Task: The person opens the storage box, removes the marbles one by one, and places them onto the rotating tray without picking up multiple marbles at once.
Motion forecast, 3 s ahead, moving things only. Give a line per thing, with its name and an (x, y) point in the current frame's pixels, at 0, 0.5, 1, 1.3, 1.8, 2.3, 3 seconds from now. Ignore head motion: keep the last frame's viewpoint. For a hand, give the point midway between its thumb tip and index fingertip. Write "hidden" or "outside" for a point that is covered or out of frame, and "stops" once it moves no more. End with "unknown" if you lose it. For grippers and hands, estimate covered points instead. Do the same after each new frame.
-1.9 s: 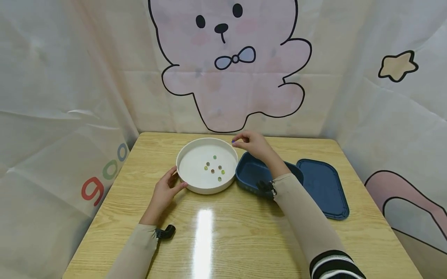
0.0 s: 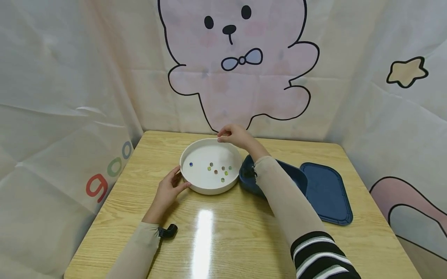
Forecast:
right hand: (221, 139) (227, 144) (239, 149) (246, 155) (256, 165) (267, 174) (288, 185)

